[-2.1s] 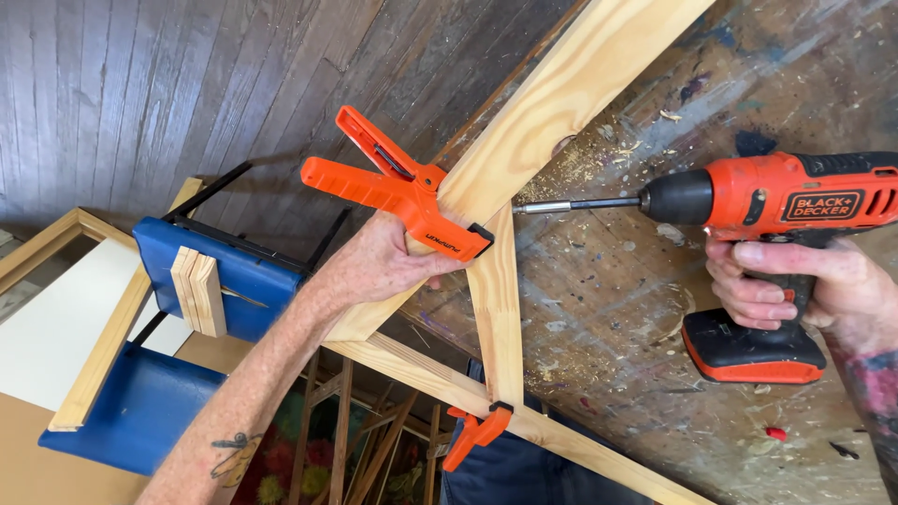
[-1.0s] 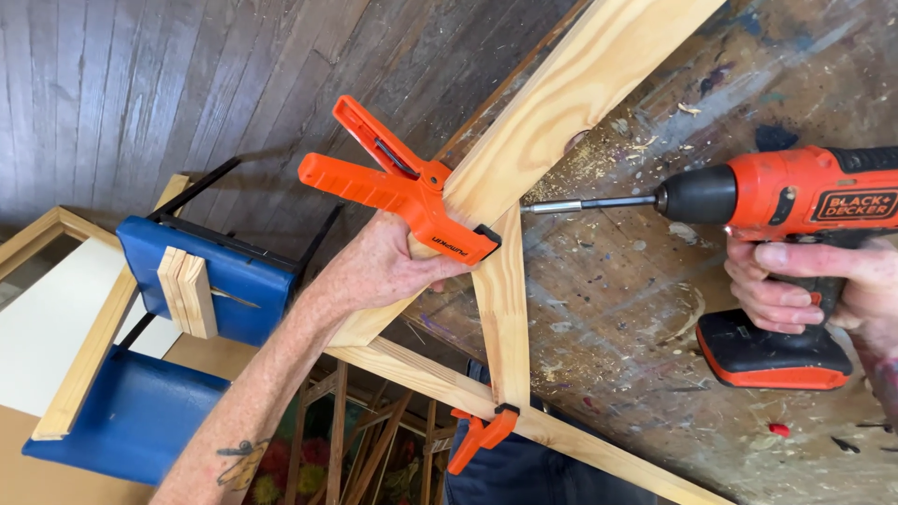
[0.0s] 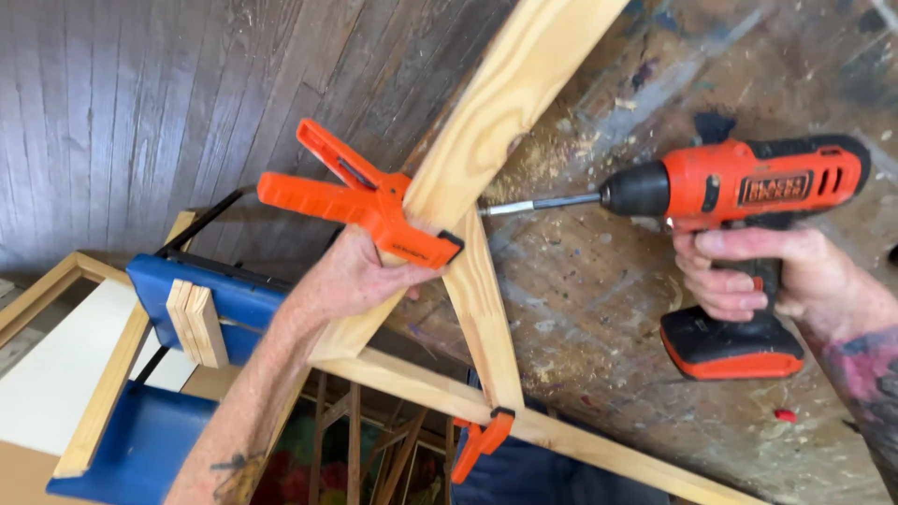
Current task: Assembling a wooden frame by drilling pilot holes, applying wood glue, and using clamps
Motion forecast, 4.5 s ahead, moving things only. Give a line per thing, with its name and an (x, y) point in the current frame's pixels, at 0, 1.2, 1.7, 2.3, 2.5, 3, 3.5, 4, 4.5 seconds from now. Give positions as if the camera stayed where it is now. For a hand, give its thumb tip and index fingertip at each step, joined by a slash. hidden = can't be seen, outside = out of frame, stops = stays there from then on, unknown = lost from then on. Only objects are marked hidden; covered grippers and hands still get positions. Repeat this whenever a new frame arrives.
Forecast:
orange and black cordless drill: (732, 191) (684, 422) (680, 412) (671, 403) (674, 402) (673, 404) (680, 429) outside outside
left hand: (439, 270)/(449, 248) (475, 409)/(471, 380) (473, 378)/(458, 379) (468, 380)/(459, 382) (468, 379)/(460, 378) (461, 382)/(457, 382) (466, 397)/(454, 378) (827, 459)/(835, 455) (886, 442)/(863, 425)
right hand: (702, 251)/(707, 262) (668, 453)/(651, 443) (662, 442)/(655, 445) (655, 436)/(658, 441) (656, 437)/(655, 440) (656, 440)/(656, 439) (664, 453)/(677, 479) outside outside

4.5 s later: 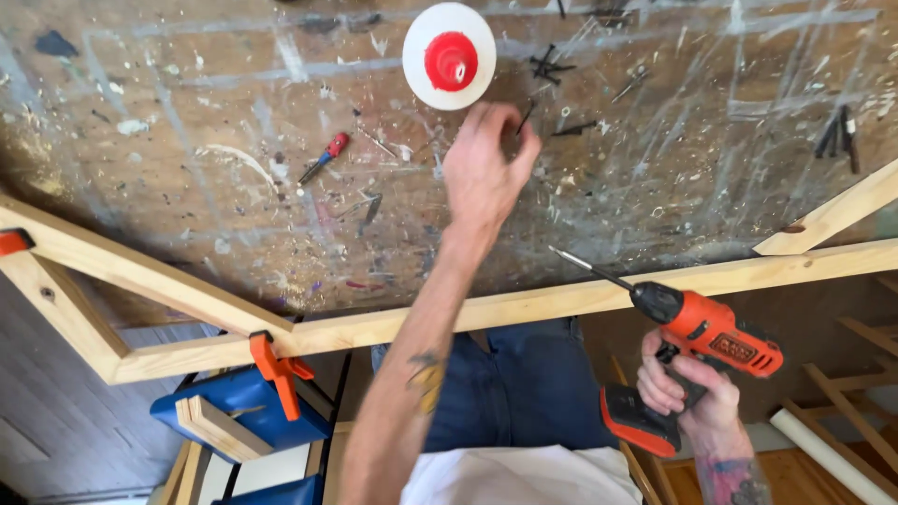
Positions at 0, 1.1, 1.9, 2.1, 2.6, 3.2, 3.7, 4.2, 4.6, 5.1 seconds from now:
orange and black cordless drill: (706, 337) (625, 294) (495, 256) (414, 234) (401, 228) (401, 227) (405, 223) (410, 226) (405, 225) (399, 229)
black screw: (525, 118) (413, 269) (341, 311) (326, 303) (316, 309) (307, 315) stops
left hand: (530, 128)/(519, 131) (405, 274)/(402, 268) (303, 321)/(312, 311) (307, 320)/(298, 307) (309, 343)/(290, 312) (170, 371)/(142, 386) (252, 336)/(258, 326) (269, 338)/(274, 332) stops
right hand: (678, 362)/(649, 354) (605, 330)/(574, 328) (482, 298)/(476, 304) (412, 277)/(413, 283) (402, 264)/(406, 276) (404, 261)/(411, 274) (410, 259)/(418, 271) (414, 264)/(421, 271) (411, 263)/(419, 270) (402, 268)/(413, 272)

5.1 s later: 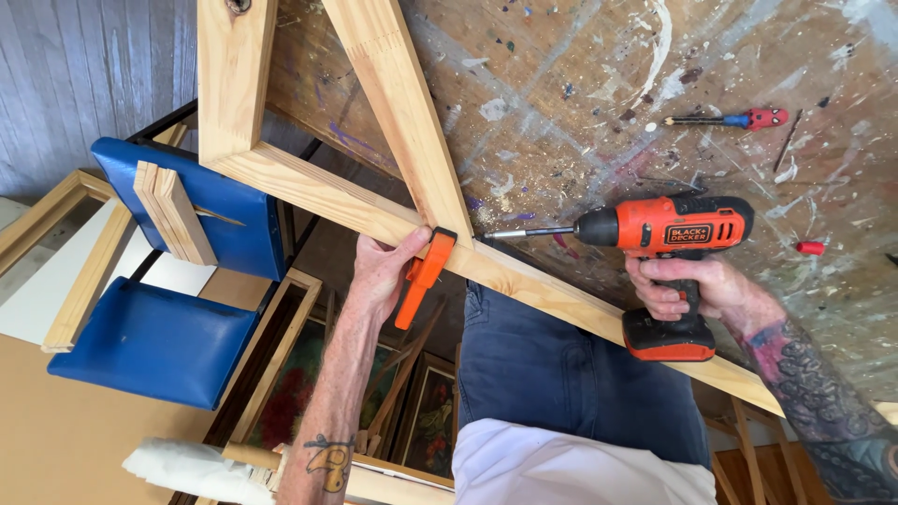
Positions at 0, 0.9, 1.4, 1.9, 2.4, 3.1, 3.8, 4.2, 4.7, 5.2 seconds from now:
orange and black cordless drill: (668, 231) (655, 223) (653, 227) (814, 424) (792, 474) outside (873, 306) outside outside outside
black screw: hidden hidden hidden hidden hidden (853, 366) (565, 180) outside outside outside
left hand: (426, 233)/(419, 218) (426, 232)/(420, 216) (426, 231)/(418, 215) (672, 298)/(681, 291) outside (846, 370)/(865, 366) (550, 193)/(570, 165) outside outside outside
right hand: (645, 273)/(639, 278) (636, 263)/(625, 268) (636, 269)/(620, 274) (783, 447)/(743, 423) (769, 488)/(738, 463) outside/(826, 479) (807, 359)/(731, 328) outside outside outside

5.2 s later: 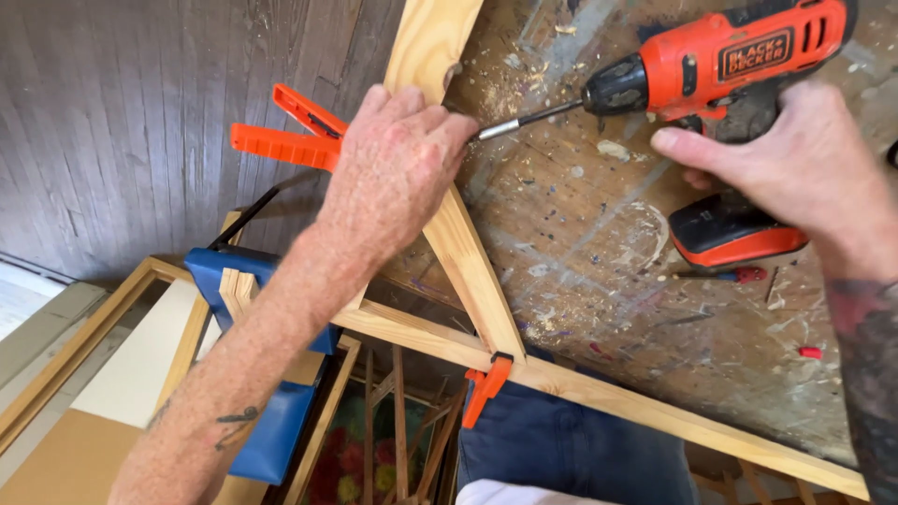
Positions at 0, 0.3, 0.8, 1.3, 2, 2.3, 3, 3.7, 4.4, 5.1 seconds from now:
orange and black cordless drill: (724, 67) (744, 52) (761, 21) (758, 17) (742, 9) (735, 6) (725, 8) (721, 6) (711, 31) (736, 63)
black screw: (470, 139) (454, 128) (454, 128) (454, 128) (454, 128) (454, 128) hidden hidden hidden hidden
left hand: (456, 137)/(461, 130) (389, 183)/(353, 209) (422, 193)/(418, 167) (422, 194)/(422, 174) (423, 190)/(424, 173) (423, 193)/(424, 175) (423, 192)/(423, 174) (424, 193)/(424, 179) (422, 204)/(423, 190) (445, 215)/(415, 215)
right hand: (665, 139)/(693, 135) (681, 120)/(718, 105) (708, 81)/(726, 92) (686, 85)/(737, 69) (699, 70)/(709, 74) (688, 68)/(706, 69) (676, 72)/(698, 61) (662, 73)/(703, 56) (683, 114)/(678, 124) (690, 129)/(693, 151)

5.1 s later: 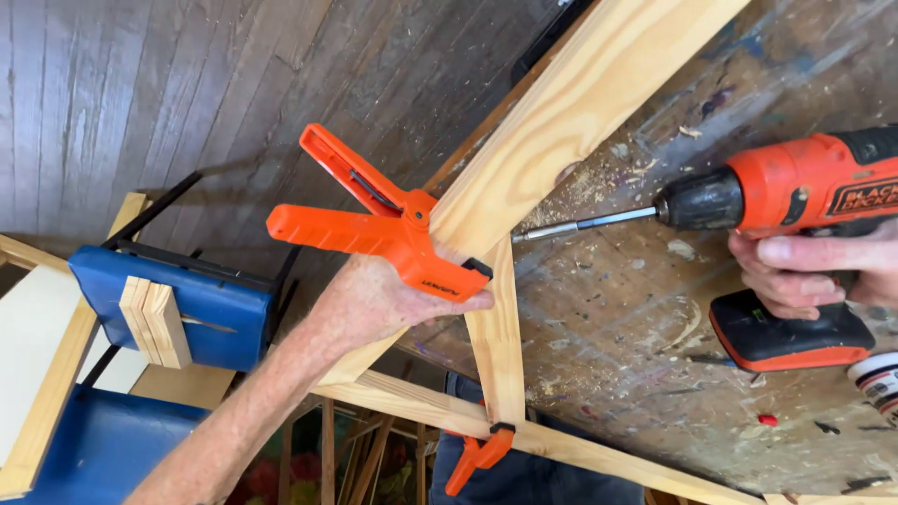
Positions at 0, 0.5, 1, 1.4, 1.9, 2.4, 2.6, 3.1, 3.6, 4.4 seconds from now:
orange and black cordless drill: (814, 194) (875, 261) outside outside outside outside outside stops
orange spring clamp: (396, 236) (396, 236) (396, 236) (396, 236) (396, 236) (396, 236) (396, 236) (436, 230) (223, 148) (298, 360)
orange spring clamp: (480, 454) (480, 454) (480, 454) (480, 454) (480, 454) (480, 454) (480, 454) (491, 428) (479, 409) (409, 485)
left hand: (483, 301)/(443, 294) (487, 305)/(442, 294) (491, 304)/(467, 292) (464, 293)/(465, 265) (481, 305)/(429, 247) (480, 467)/(484, 443) (404, 425)/(418, 423) (361, 217)/(358, 173) (163, 185)/(193, 147) (333, 396)/(342, 335)

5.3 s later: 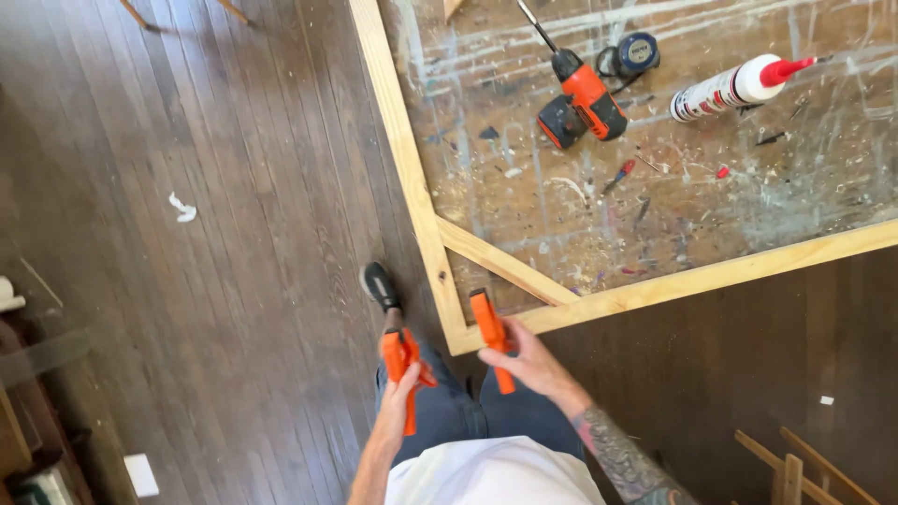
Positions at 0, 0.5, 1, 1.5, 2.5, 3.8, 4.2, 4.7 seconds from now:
orange spring clamp: (401, 368) (289, 274) (409, 166) (453, 16) outside stops
orange spring clamp: (491, 334) (325, 271) (433, 181) (461, 41) outside stops
mitered wooden brace: (452, 7) (452, 7) (452, 7) outside outside outside stops
thin drill bit: (647, 164) hidden hidden hidden hidden (661, 157) (649, 191) (610, 192)
bunch of black screws: hidden hidden hidden hidden hidden (822, 76) (817, 40) (827, 66)
left hand: (414, 367)/(420, 352) (278, 273)/(292, 255) (393, 53)/(391, 50) outside outside (727, 102)/(741, 108) (727, 76)/(727, 80) (737, 94)/(746, 105)
right hand: (479, 355)/(483, 322) (281, 294)/(309, 262) (390, 165)/(433, 172) (431, 23)/(472, 42) (590, 183)/(595, 185) (660, 160)/(660, 165) (643, 192)/(643, 194) (605, 195)/(607, 195)

